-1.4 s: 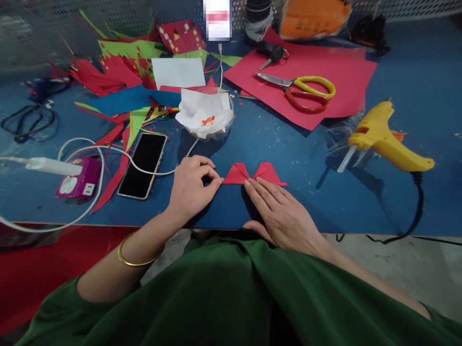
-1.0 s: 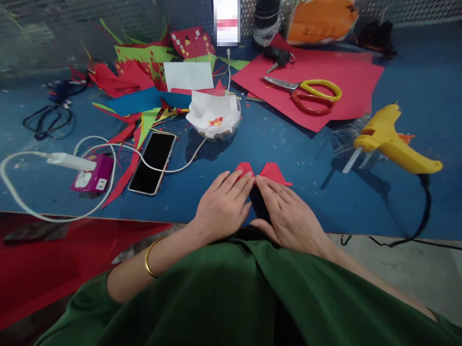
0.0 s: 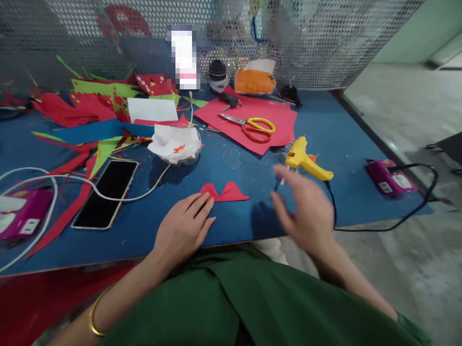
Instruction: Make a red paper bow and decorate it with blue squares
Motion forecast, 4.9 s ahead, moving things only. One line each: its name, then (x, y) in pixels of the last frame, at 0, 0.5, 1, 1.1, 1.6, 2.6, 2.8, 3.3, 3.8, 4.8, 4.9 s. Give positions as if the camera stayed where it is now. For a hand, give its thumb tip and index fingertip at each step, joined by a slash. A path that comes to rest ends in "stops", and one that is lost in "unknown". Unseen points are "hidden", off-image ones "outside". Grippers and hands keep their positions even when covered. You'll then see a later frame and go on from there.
yellow hot glue gun: (303, 160) (301, 156) (297, 188) (276, 207) (260, 210) (252, 212) (252, 212) (252, 213) (251, 213) (254, 215) (254, 215)
left hand: (213, 217)/(214, 201) (212, 201)/(213, 202) (209, 205)/(214, 206) (209, 205)/(214, 206) stops
right hand: (271, 194)/(271, 170) (308, 169)/(310, 158) (276, 210)/(266, 199) (266, 218)/(258, 212) (253, 226)/(250, 228) (242, 223)/(255, 228) (242, 224)/(253, 228) (245, 224)/(255, 228) (241, 223)/(257, 228) stops

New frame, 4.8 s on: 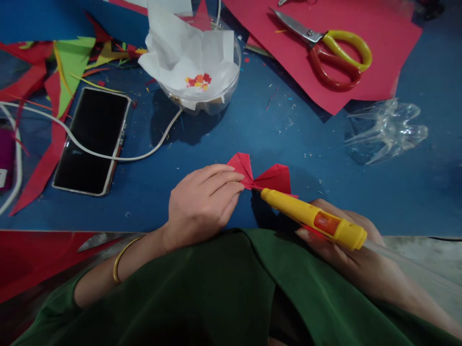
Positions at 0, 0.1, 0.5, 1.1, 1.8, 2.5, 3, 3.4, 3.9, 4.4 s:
yellow hot glue gun: (315, 217) (316, 217) (320, 219) (446, 182) (420, 132) stops
left hand: (236, 188)/(243, 189) (236, 188)/(243, 189) (236, 189)/(245, 189) (239, 186)/(244, 185) (245, 188)/(247, 185) (248, 181)/(249, 181) (257, 214)/(254, 184) (263, 223)/(259, 185) (262, 223)/(259, 184) (250, 219)/(241, 184)
right hand: (294, 225)/(313, 236) (293, 225)/(312, 236) (300, 227)/(324, 242) (402, 197)/(398, 176) (408, 162)/(455, 117) (264, 202)/(260, 185) (268, 200)/(259, 187) (271, 207)/(268, 188) (279, 206)/(277, 190) (282, 207)/(275, 190)

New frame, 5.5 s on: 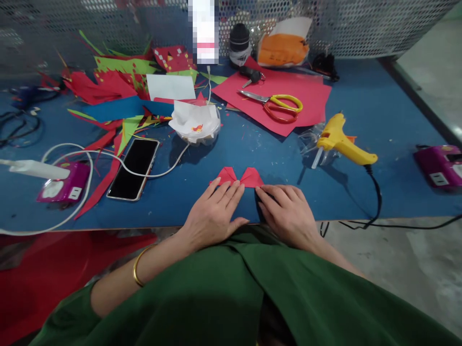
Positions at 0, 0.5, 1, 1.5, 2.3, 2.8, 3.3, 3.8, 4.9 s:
folded red paper bow: (240, 179) (248, 179) (254, 182) (246, 168) (242, 176) stops
yellow hot glue gun: (340, 139) (337, 136) (332, 136) (340, 166) (295, 199) (291, 196) (291, 197) (293, 199) (332, 190)
left hand: (250, 217)/(245, 186) (248, 190)/(249, 185) (252, 187)/(247, 187) (244, 173)/(240, 178) (237, 182)/(243, 186) stops
right hand: (261, 201)/(256, 190) (337, 156)/(350, 134) (340, 153)/(341, 137) (319, 180)/(314, 171) (281, 204)/(287, 203) (278, 202)/(286, 202) (279, 202)/(289, 203) (279, 204)/(290, 205) (317, 199)/(314, 199)

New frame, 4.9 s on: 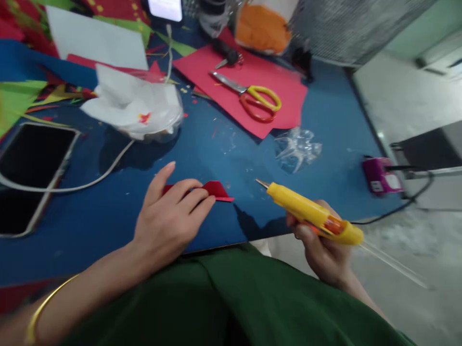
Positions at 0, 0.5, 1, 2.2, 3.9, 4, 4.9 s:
folded red paper bow: (209, 190) (214, 185) (209, 188) (196, 189) (191, 196) (192, 196) (185, 184)
yellow hot glue gun: (313, 213) (320, 135) (320, 147) (320, 147) hidden (238, 247) (203, 202)
left hand: (207, 200)/(213, 200) (211, 189)/(212, 195) (212, 197)/(216, 198) (224, 225)/(218, 196) (152, 206)/(155, 210) (153, 208)/(155, 211) (148, 214)/(161, 212)
right hand: (297, 222)/(293, 221) (319, 151)/(316, 140) (295, 184)/(297, 155) (226, 230)/(221, 199) unknown

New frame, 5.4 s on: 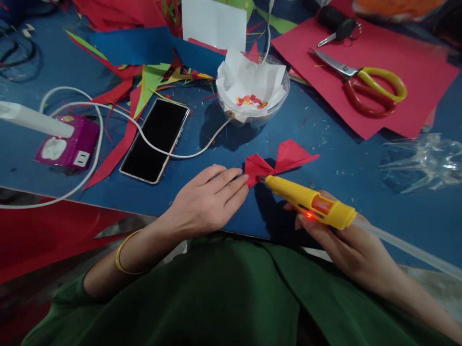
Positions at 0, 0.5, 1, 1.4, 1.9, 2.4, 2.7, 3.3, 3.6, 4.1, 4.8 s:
yellow hot glue gun: (313, 201) (308, 208) (303, 214) (300, 216) (301, 218) (339, 219) (425, 192) outside (457, 151) outside outside
left hand: (240, 197)/(249, 190) (245, 211)/(255, 202) (241, 208)/(252, 200) (242, 208)/(252, 198) (242, 208)/(252, 200) (242, 206)/(251, 198) (241, 202)/(253, 193) (244, 197)/(252, 196) (250, 189)/(251, 189) (240, 176)/(243, 176) (253, 203)/(250, 180)

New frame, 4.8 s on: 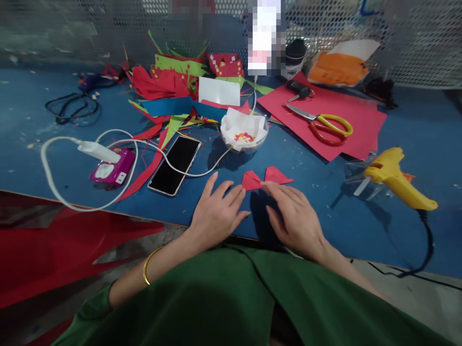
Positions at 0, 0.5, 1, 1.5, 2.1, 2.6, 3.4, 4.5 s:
folded red paper bow: (263, 179) (263, 178) (268, 167) (297, 117) (292, 125) (307, 118) (297, 166) (290, 181)
left hand: (249, 209)/(247, 192) (252, 206)/(249, 190) (283, 181)/(281, 187) (298, 122)/(285, 140) (279, 105)/(266, 132) (296, 114)/(288, 128) (310, 160)/(290, 171) (284, 197)/(277, 197)
right hand: (270, 206)/(261, 185) (287, 187)/(280, 184) (296, 174)/(288, 173) (317, 131)/(312, 123) (289, 154)/(296, 146) (301, 146)/(306, 141) (313, 177)/(302, 169) (292, 197)/(288, 200)

